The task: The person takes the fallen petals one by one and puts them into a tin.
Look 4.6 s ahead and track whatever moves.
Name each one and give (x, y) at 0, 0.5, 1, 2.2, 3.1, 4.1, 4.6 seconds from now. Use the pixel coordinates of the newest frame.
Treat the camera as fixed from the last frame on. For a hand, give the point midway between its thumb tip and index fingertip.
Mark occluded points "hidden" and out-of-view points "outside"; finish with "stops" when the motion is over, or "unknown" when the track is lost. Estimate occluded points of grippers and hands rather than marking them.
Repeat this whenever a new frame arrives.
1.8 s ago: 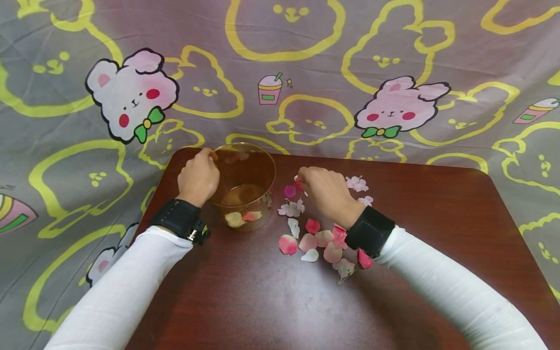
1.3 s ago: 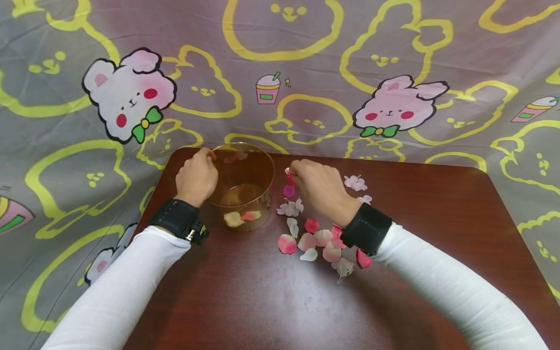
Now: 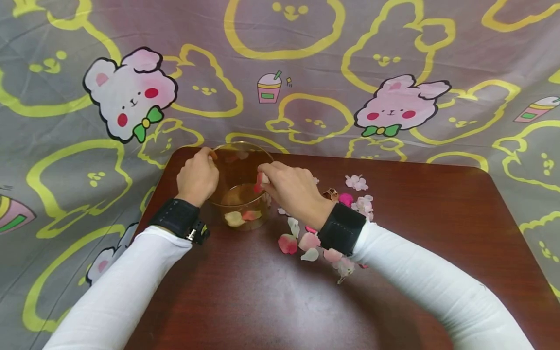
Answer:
red petal with pale tip: (260, 182) (260, 208) stops
pale pink petal: (308, 242) (308, 242) (308, 242) (308, 242) (303, 246) (302, 241) (301, 228)
right hand: (250, 180) (255, 178) (270, 178) (283, 223) (290, 239) (289, 231) (290, 221)

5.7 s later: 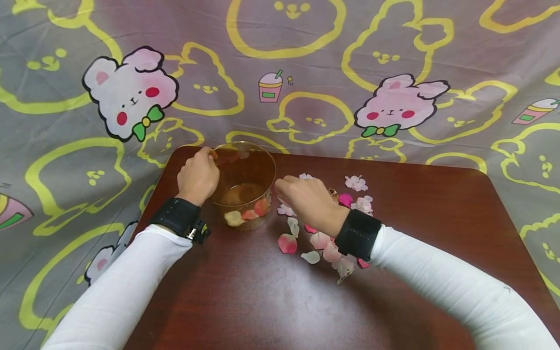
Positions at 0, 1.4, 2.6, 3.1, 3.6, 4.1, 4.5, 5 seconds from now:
pale pink petal: hidden (259, 182) (229, 209) stops
right hand: (268, 197) (245, 180) (249, 183) (261, 182) (269, 191) (272, 208) (271, 220) (272, 237)

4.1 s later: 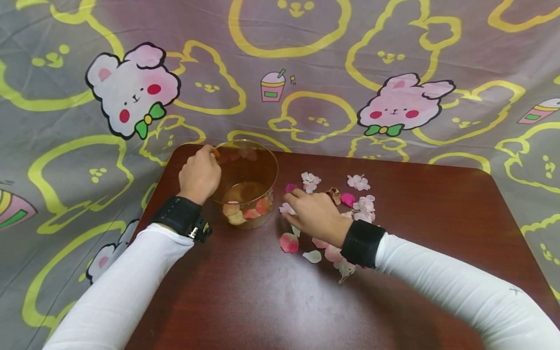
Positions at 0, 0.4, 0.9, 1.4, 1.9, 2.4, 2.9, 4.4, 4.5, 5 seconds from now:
deep pink and cream petal: (290, 242) (290, 242) (290, 242) (286, 244) (285, 244) (283, 239) (285, 226) (284, 187) (284, 187) (276, 179)
right hand: (273, 207) (273, 219) (274, 236) (274, 242) (275, 243) (273, 237) (275, 225) (275, 192) (275, 190) (267, 183)

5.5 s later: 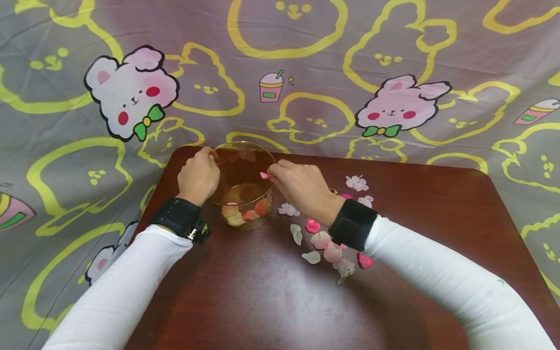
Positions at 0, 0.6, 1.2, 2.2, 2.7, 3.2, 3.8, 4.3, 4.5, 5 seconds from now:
deep pink and cream petal: (266, 176) (263, 188) (259, 200) stops
right hand: (257, 179) (242, 181) (253, 178) (275, 198) (279, 209) (279, 222) (282, 233) (284, 235) (283, 236) (281, 232)

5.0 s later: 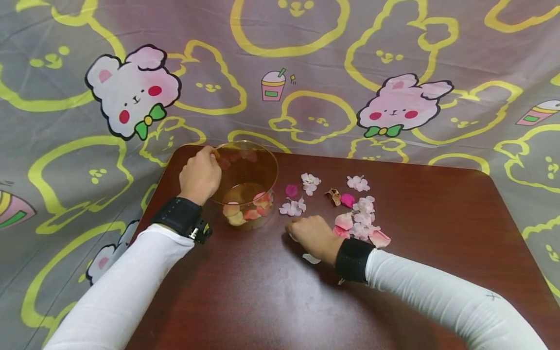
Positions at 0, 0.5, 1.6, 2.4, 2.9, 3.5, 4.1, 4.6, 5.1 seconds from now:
narrow white petal: (293, 236) (289, 228) (279, 209) (271, 199) (263, 191) (253, 182) (254, 207) stops
right hand: (283, 232) (279, 222) (267, 207) (256, 197) (251, 192) (244, 184) (244, 185) (256, 188) (266, 195)

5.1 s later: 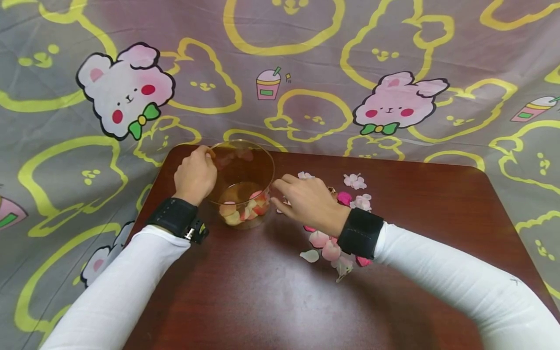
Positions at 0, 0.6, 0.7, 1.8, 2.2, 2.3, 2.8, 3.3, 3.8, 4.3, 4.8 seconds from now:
white teardrop petal: (310, 256) (310, 256) (310, 256) (310, 256) (308, 259) (307, 259) (303, 250) (292, 232) (283, 221) (275, 210) (266, 198)
right hand: (262, 195) (271, 212) (274, 217) (293, 250) (296, 252) (297, 252) (291, 243) (285, 226) (273, 217) (265, 206) (258, 196)

